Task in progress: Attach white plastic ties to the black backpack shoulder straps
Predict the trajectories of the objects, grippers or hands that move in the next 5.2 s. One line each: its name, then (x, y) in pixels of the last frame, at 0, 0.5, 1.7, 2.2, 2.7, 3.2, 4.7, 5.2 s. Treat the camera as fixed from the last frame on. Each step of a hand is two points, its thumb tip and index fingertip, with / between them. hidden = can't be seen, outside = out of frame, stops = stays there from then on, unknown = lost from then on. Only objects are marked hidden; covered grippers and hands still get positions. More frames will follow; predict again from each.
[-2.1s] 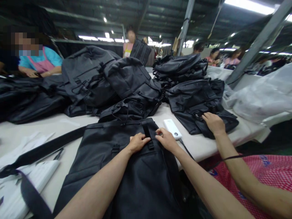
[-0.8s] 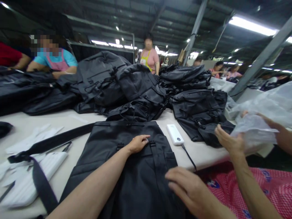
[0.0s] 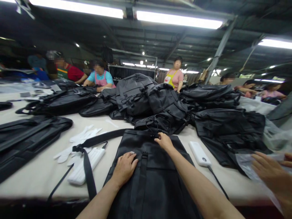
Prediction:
black backpack with drawstring and flap: (153, 182) (150, 183) (152, 182) (148, 174) (152, 179) (152, 184) (147, 182) (150, 181)
left hand: (136, 159)/(137, 154) (134, 162)/(136, 156) (148, 153)/(151, 152) (147, 154)/(150, 153) (147, 151)/(149, 146) (156, 167)/(157, 175) unknown
right hand: (156, 138)/(158, 134) (153, 148)/(153, 147) (159, 139)/(159, 141) (159, 118)/(158, 117) (172, 146)/(165, 139) outside/(147, 217) (147, 138)/(142, 135) (144, 145)/(144, 132)

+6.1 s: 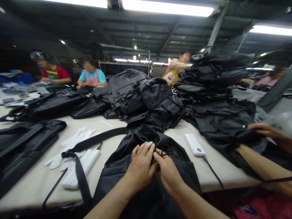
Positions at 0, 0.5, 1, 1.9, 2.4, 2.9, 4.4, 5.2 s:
black backpack with drawstring and flap: (148, 179) (152, 172) (153, 169) (151, 171) (148, 169) (147, 167) (136, 176) (140, 170)
left hand: (157, 163)/(158, 146) (144, 133)/(145, 134) unknown
right hand: (154, 152)/(149, 149) (172, 118)/(172, 116) (164, 112)/(162, 110) (138, 139)/(138, 137) unknown

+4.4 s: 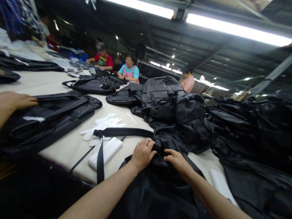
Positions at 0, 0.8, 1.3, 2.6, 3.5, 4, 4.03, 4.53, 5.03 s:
black backpack with drawstring and flap: (155, 192) (158, 187) (153, 182) (158, 181) (158, 174) (156, 172) (156, 172) (158, 174) (163, 173)
left hand: (155, 153)/(155, 145) (154, 145)/(154, 140) (150, 143)/(151, 138) (156, 150)/(161, 151) (151, 146)/(153, 147) (153, 136)/(153, 137) (152, 136)/(152, 137) (152, 136)/(151, 138) (148, 138)/(149, 135)
right hand: (164, 159)/(163, 150) (162, 154)/(163, 153) (157, 139)/(156, 139) (162, 142)/(157, 141) (158, 139)/(156, 137) (155, 140)/(155, 139) (155, 139)/(155, 138) (150, 132)/(150, 132) (153, 142)/(151, 142)

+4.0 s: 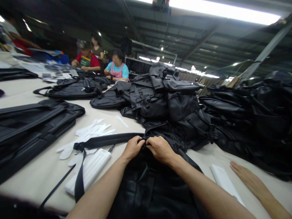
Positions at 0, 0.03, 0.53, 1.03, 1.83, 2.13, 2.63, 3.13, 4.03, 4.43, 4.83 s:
black backpack with drawstring and flap: (151, 186) (151, 185) (154, 186) (160, 184) (161, 201) (167, 189) (162, 183) (162, 182) (166, 188) (166, 180) (164, 178)
left hand: (145, 141)/(145, 142) (144, 140)/(144, 142) (144, 141)/(143, 143) (140, 143)/(141, 139) (169, 145)/(169, 138) (163, 144)/(163, 140) (167, 149)/(169, 145) (167, 151)/(170, 139) (177, 161)/(174, 160) (182, 153)/(180, 152) (183, 148)/(180, 149)
right hand: (147, 146)/(147, 145) (147, 145)/(147, 144) (142, 136)/(142, 135) (144, 151)/(143, 149) (147, 174)/(145, 164) (183, 159)/(177, 158) (175, 151)/(174, 148) (180, 147)/(181, 144) (189, 166)/(184, 164) (183, 159)/(181, 158) (189, 157)/(186, 159)

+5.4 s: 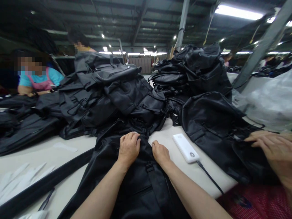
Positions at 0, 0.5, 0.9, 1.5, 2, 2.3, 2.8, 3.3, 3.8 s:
black backpack with drawstring and flap: (131, 181) (131, 185) (128, 188) (127, 189) (129, 189) (129, 191) (127, 189) (129, 191) (128, 189)
left hand: (140, 141)/(141, 135) (133, 152)/(131, 139) (92, 151)/(96, 148) (107, 163)/(107, 161) (96, 160)/(100, 162) (100, 157)/(100, 161) (100, 152)/(97, 158) (99, 155)/(98, 154) (119, 150)/(115, 146)
right hand: (154, 144)/(154, 146) (156, 147)/(156, 149) (142, 139)/(145, 138) (143, 140)/(144, 141) (142, 140)/(144, 142) (143, 140)/(144, 142) (141, 140)/(142, 140) (141, 141)/(142, 139) (132, 146)/(130, 141)

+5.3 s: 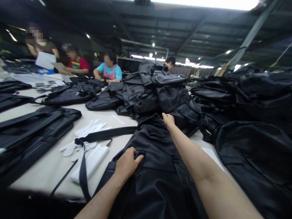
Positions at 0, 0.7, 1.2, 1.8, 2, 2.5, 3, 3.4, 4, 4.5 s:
black backpack with drawstring and flap: (153, 176) (148, 183) (150, 186) (150, 187) (149, 189) (150, 189) (149, 188) (148, 189) stops
left hand: (141, 156)/(136, 154) (146, 160)/(139, 155) (146, 155)/(141, 153) (148, 153)/(142, 152) (148, 156)/(143, 151) (148, 152)/(142, 151) (146, 155)/(142, 153) (146, 157)/(142, 154) stops

